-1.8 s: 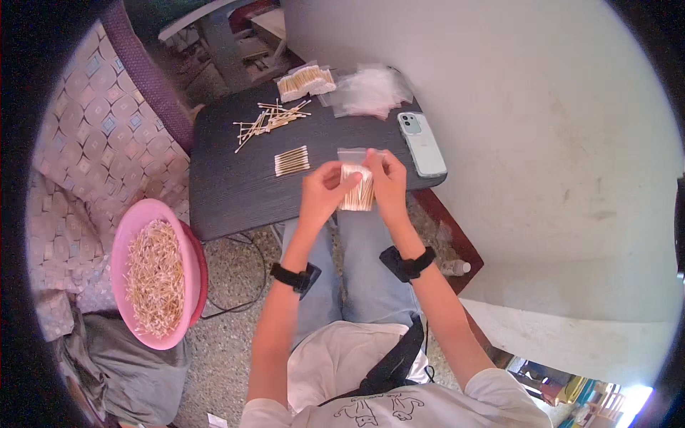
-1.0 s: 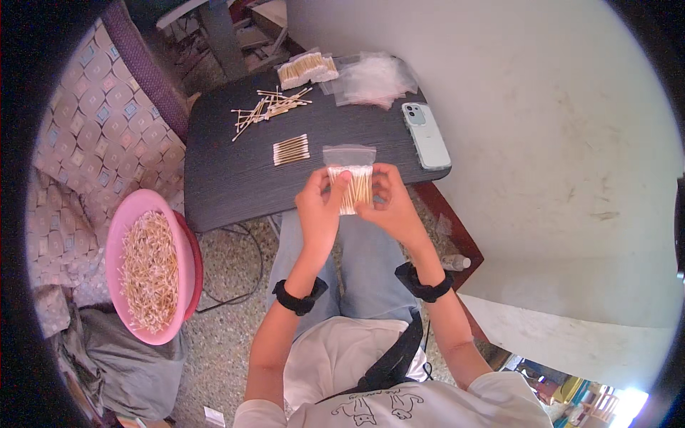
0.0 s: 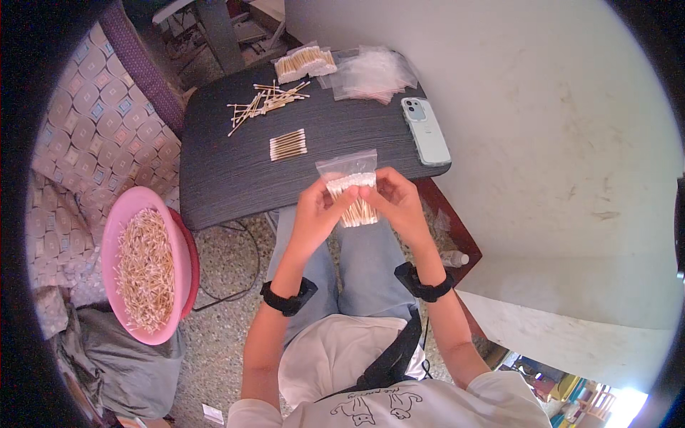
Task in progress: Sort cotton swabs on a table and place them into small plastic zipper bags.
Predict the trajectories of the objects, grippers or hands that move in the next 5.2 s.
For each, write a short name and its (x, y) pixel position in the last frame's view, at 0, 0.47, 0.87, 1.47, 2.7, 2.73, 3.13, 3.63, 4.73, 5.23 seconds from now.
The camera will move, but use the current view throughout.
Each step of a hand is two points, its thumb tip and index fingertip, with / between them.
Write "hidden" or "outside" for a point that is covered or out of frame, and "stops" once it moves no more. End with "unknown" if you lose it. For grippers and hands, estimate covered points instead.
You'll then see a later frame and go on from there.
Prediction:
small zipper bag filled with cotton swabs: (351, 190) (344, 188) (350, 190) (349, 184) (355, 197) (354, 195) (351, 188) (349, 187) (400, 189) (370, 171)
left hand: (354, 191)/(353, 176) (354, 194)/(347, 177) (355, 194)/(351, 181) (356, 188)/(350, 171) (356, 203)/(355, 181) (358, 205)/(356, 183) (358, 187)/(356, 169) (348, 171)/(351, 165) (371, 207)/(371, 186) (358, 194)/(355, 183)
right hand: (362, 192)/(362, 180) (360, 195)/(360, 183) (359, 203)/(367, 194) (360, 205)/(360, 186) (370, 186)/(366, 178) (370, 184)/(365, 178) (372, 179)/(363, 166) (363, 184)/(361, 173) (407, 157)/(397, 157) (382, 175)/(372, 156)

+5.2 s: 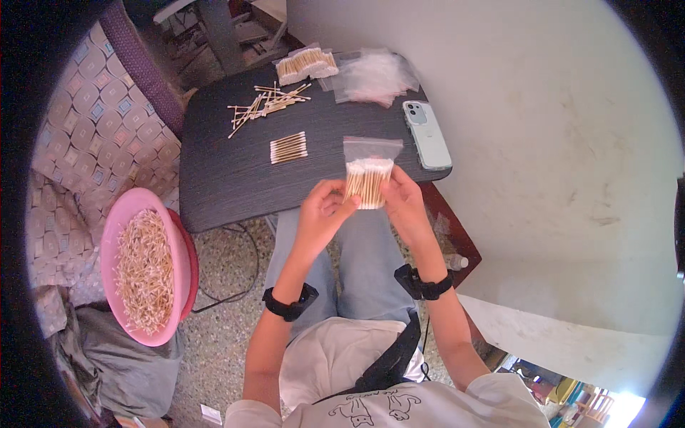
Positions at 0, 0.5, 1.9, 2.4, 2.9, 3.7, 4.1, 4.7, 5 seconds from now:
left hand: (357, 198)/(354, 188) (348, 182)/(349, 171) (355, 185)/(355, 175) (357, 200)/(357, 179) (356, 212)/(353, 184) (352, 204)/(344, 177) (351, 209)/(349, 180) (359, 194)/(351, 173) (352, 173)/(348, 173)
right hand: (381, 179)/(372, 159) (364, 187)/(360, 172) (361, 187)/(359, 169) (375, 167)/(363, 166) (369, 174)/(359, 171) (361, 186)/(366, 166) (360, 194)/(368, 171) (364, 188)/(361, 169) (355, 190)/(353, 164)

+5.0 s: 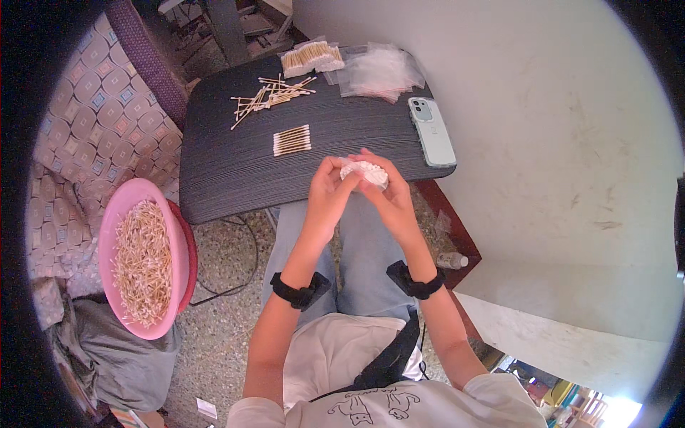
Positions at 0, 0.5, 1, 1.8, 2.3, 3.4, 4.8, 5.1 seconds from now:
small zipper bag filled with cotton swabs: (364, 174) (360, 165) (358, 166) (370, 200) (347, 217) (349, 215) (340, 207) (339, 211)
left hand: (357, 168)/(353, 167) (352, 152)/(352, 143) (352, 151)/(355, 146) (353, 166)/(357, 167) (331, 186)/(337, 189) (350, 204)/(351, 197) (322, 193)/(327, 187) (323, 195)/(324, 189)
right hand: (360, 185)/(358, 158) (364, 149)/(357, 143) (370, 146)/(353, 143) (379, 166)/(375, 168) (373, 191)/(370, 187) (361, 202)/(362, 193) (347, 204)/(341, 193) (343, 198)/(341, 193)

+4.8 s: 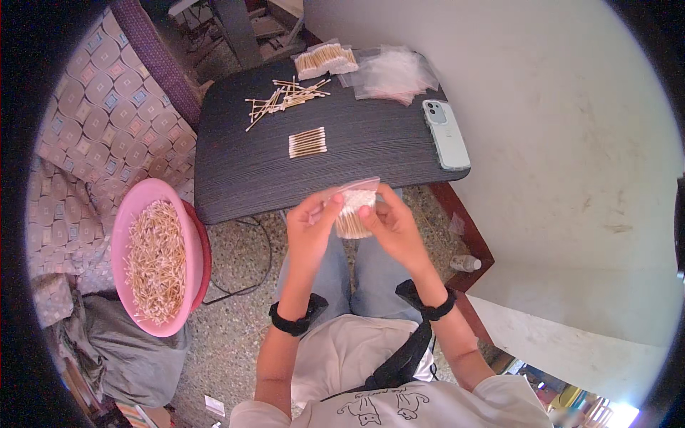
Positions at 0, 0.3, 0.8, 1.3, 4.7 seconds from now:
small zipper bag filled with cotton swabs: (355, 210) (354, 211) (254, 104) (255, 65) (280, 63)
left hand: (338, 195)/(342, 190) (338, 197)/(340, 191) (246, 100)/(250, 101) (244, 71)/(243, 71) unknown
right hand: (362, 207)/(357, 196) (358, 200)/(356, 195) (376, 151)/(375, 139) (368, 162)/(366, 154) (373, 156)/(370, 148)

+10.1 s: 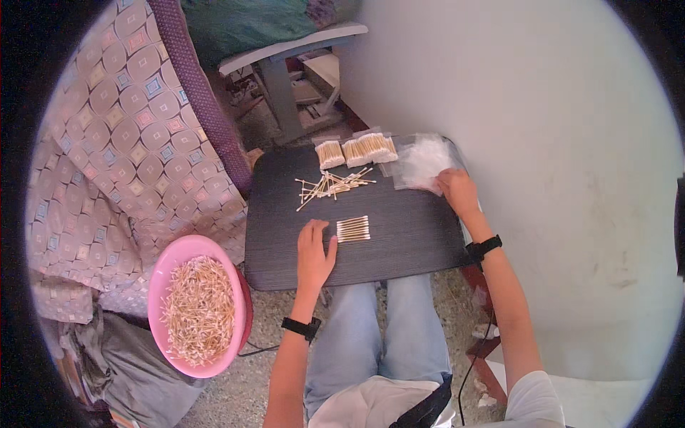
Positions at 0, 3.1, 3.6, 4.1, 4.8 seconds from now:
empty clear zipper bag: (428, 166) (415, 223) stops
right hand: (438, 184)/(439, 184) (408, 248)/(413, 239) stops

